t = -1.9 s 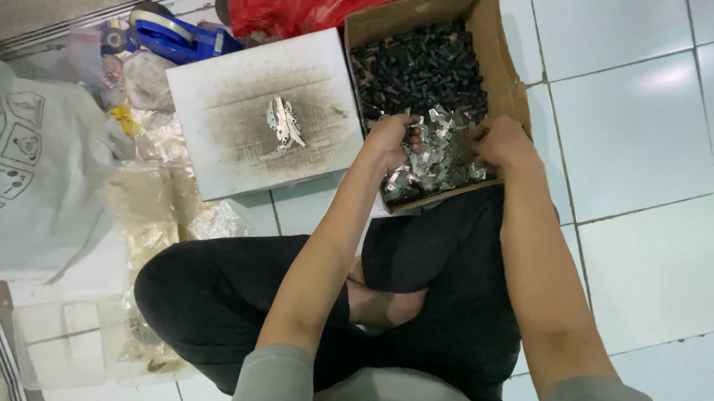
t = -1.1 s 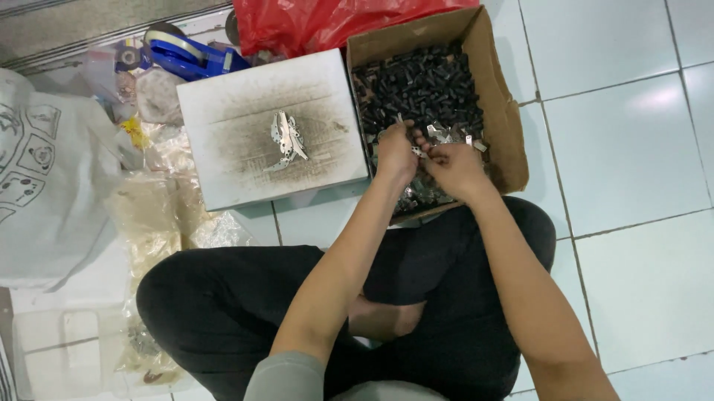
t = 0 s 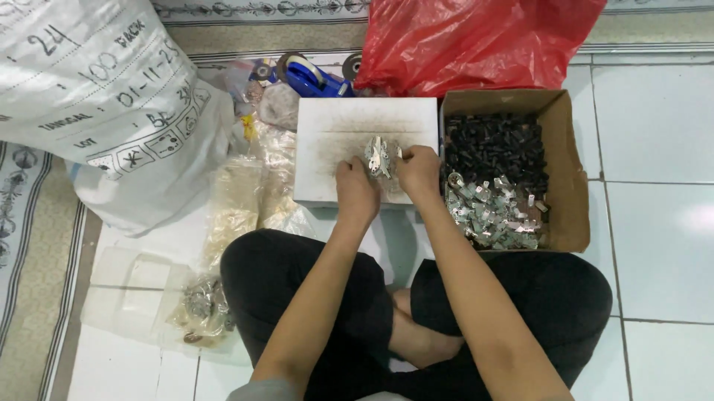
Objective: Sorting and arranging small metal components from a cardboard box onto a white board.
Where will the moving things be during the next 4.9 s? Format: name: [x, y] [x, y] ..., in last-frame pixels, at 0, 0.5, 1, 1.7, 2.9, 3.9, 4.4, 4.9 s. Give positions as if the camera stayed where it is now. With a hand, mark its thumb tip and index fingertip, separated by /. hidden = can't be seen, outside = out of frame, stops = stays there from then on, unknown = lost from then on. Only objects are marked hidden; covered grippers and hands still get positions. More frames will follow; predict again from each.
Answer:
small clear plastic bag: hidden hidden hidden hidden [224, 176] [305, 150] [390, 277] [414, 284]
left hand: [373, 182]/[355, 160] [369, 171]/[370, 155] [338, 164]/[336, 155] [331, 141]/[331, 130] [192, 159]/[192, 160] [295, 170]/[298, 165] [382, 269]/[386, 267] [388, 317]/[401, 277]
right hand: [402, 159]/[405, 155] [390, 160]/[388, 153] [393, 159]/[395, 147] [392, 171]/[389, 149] [247, 185]/[243, 178] [321, 138]/[328, 120] [374, 327]/[404, 271] [442, 252]/[428, 243]

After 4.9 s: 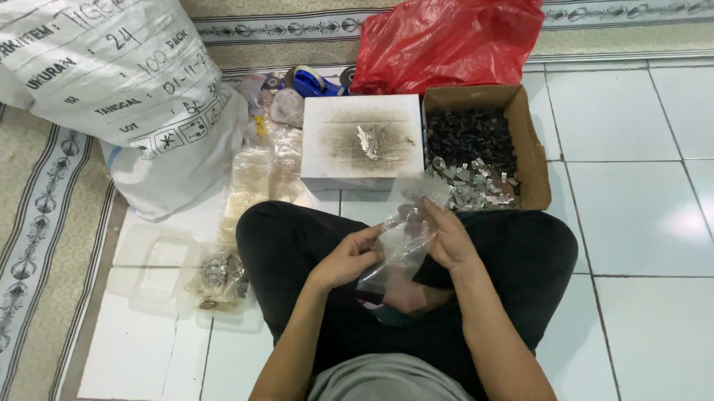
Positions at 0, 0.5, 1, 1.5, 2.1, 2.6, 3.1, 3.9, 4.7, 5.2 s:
small clear plastic bag: [404, 232] [393, 208] [386, 223] [394, 209] [394, 208] [389, 220] [396, 195] [392, 212] [393, 192] [383, 153]
left hand: [382, 259]/[392, 226] [392, 199]/[387, 204] [378, 218]/[378, 213] [402, 229]/[394, 214] [389, 218]/[388, 211] [381, 206]/[383, 208] [385, 216]/[385, 210] [388, 207]/[388, 209] [381, 205]/[380, 194] [364, 162]/[368, 157]
right hand: [427, 202]/[414, 197] [404, 202]/[394, 192] [393, 218]/[388, 213] [407, 208]/[407, 195] [403, 213]/[407, 199] [402, 208]/[395, 200] [416, 208]/[427, 181] [404, 210]/[406, 195] [392, 201]/[404, 181] [393, 173]/[398, 156]

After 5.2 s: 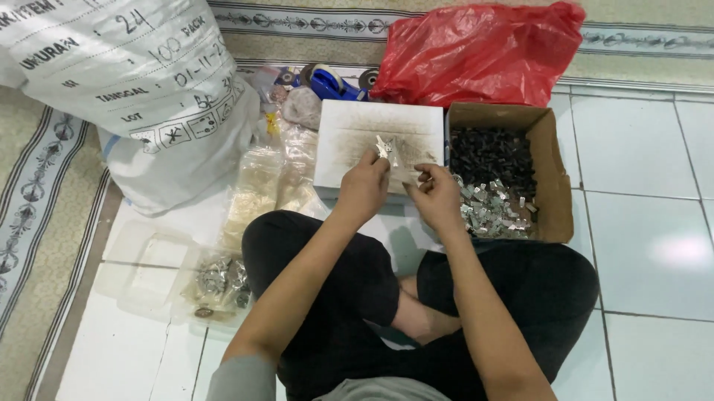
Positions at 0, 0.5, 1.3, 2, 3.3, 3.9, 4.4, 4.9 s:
pile of flat silver metal pieces: [387, 150] [387, 150] [389, 149] [388, 157] [372, 157] [382, 154] [377, 152] [367, 156]
small clear plastic bag: [400, 167] [388, 148] [361, 154] [359, 151] [363, 152] [359, 148] [354, 150] [350, 151]
left hand: [381, 175]/[386, 170] [378, 169]/[372, 160] [352, 164]/[346, 158] [351, 159]/[345, 158] [366, 158]/[365, 154] [362, 161]/[360, 157] [371, 169]/[368, 162] [364, 164]/[364, 159]
right hand: [408, 188]/[415, 171] [401, 168]/[404, 152] [376, 154]/[405, 154] [387, 156]/[399, 149] [374, 154]/[372, 148] [384, 165]/[392, 160] [391, 165]/[394, 159] [381, 170]/[388, 165]

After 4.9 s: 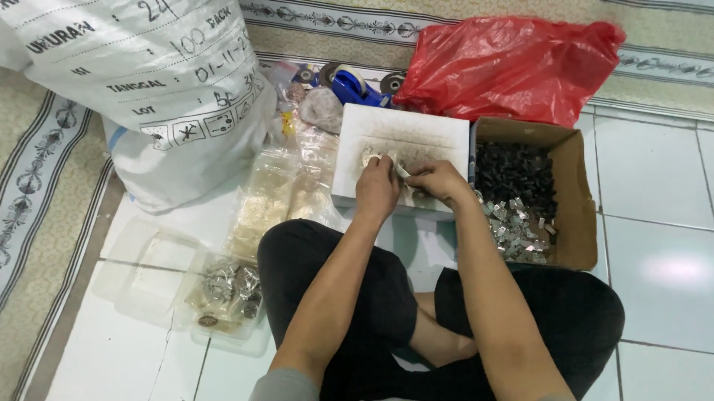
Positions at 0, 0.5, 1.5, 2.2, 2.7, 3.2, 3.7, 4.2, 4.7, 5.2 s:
pile of flat silver metal pieces: [390, 165] [385, 158] [387, 156] [408, 168] [411, 178] [412, 184] [415, 181] [402, 173] stops
small clear plastic bag: [377, 160] [380, 155] [385, 156] [409, 168] [412, 180] [414, 188] [418, 186] [404, 178] [400, 176] [403, 190]
left hand: [391, 175]/[391, 169] [387, 170]/[384, 163] [394, 169]/[394, 166] [416, 185]/[402, 164] [405, 169]/[401, 148] [405, 168]/[403, 143] [407, 170]/[406, 143] [411, 203]/[402, 182] [407, 197]/[405, 193] [402, 205]/[402, 204]
right hand: [405, 181]/[411, 176] [415, 159]/[412, 150] [400, 166]/[399, 162] [423, 179]/[421, 166] [424, 202]/[426, 195] [415, 192]/[416, 180] [434, 201]/[432, 187] [421, 171]/[408, 152] [400, 171]/[393, 151] [402, 167]/[396, 147]

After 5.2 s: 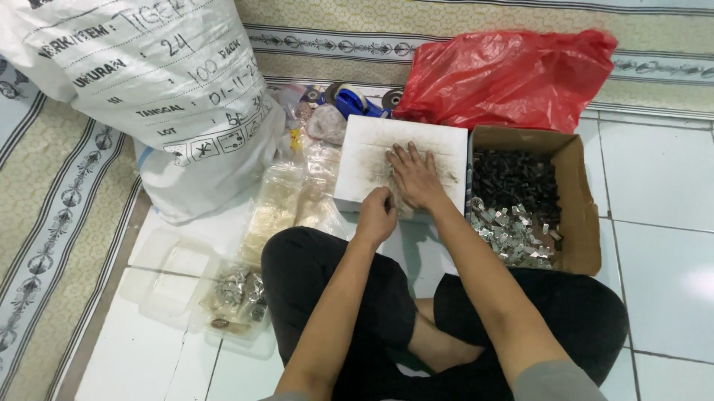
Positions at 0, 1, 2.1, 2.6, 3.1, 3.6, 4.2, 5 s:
small clear plastic bag: [395, 194] [401, 184] [405, 169] [402, 174] [401, 177] [400, 178] [400, 180] [396, 173]
left hand: [393, 208]/[393, 206] [388, 172]/[393, 149] [404, 190]/[395, 164] [396, 207]/[401, 200] [400, 237]/[403, 202] [398, 220]/[402, 218] [391, 202]/[398, 201] [380, 173]/[380, 175]
right hand: [394, 172]/[388, 154] [407, 211]/[406, 180] [423, 205]/[420, 194] [424, 206]/[416, 202] [427, 221]/[414, 197] [423, 218]/[415, 213] [424, 197]/[418, 196] [410, 170]/[412, 169]

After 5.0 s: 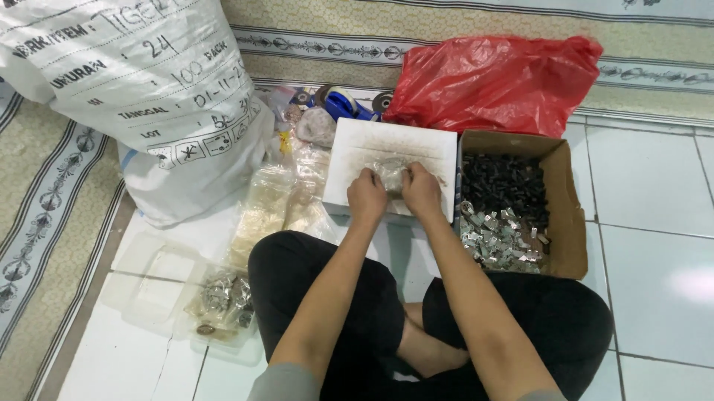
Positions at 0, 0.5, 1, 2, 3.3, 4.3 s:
left hand: [375, 177]/[375, 178] [380, 186]/[379, 168] [397, 201]/[390, 175] [406, 214]/[400, 181] [410, 227]/[402, 184] [404, 226]/[400, 181]
right hand: [405, 173]/[407, 172] [398, 174]/[406, 171] [399, 195]/[400, 170] [383, 114]/[384, 106] [380, 113]/[386, 116] [384, 123]/[388, 124]

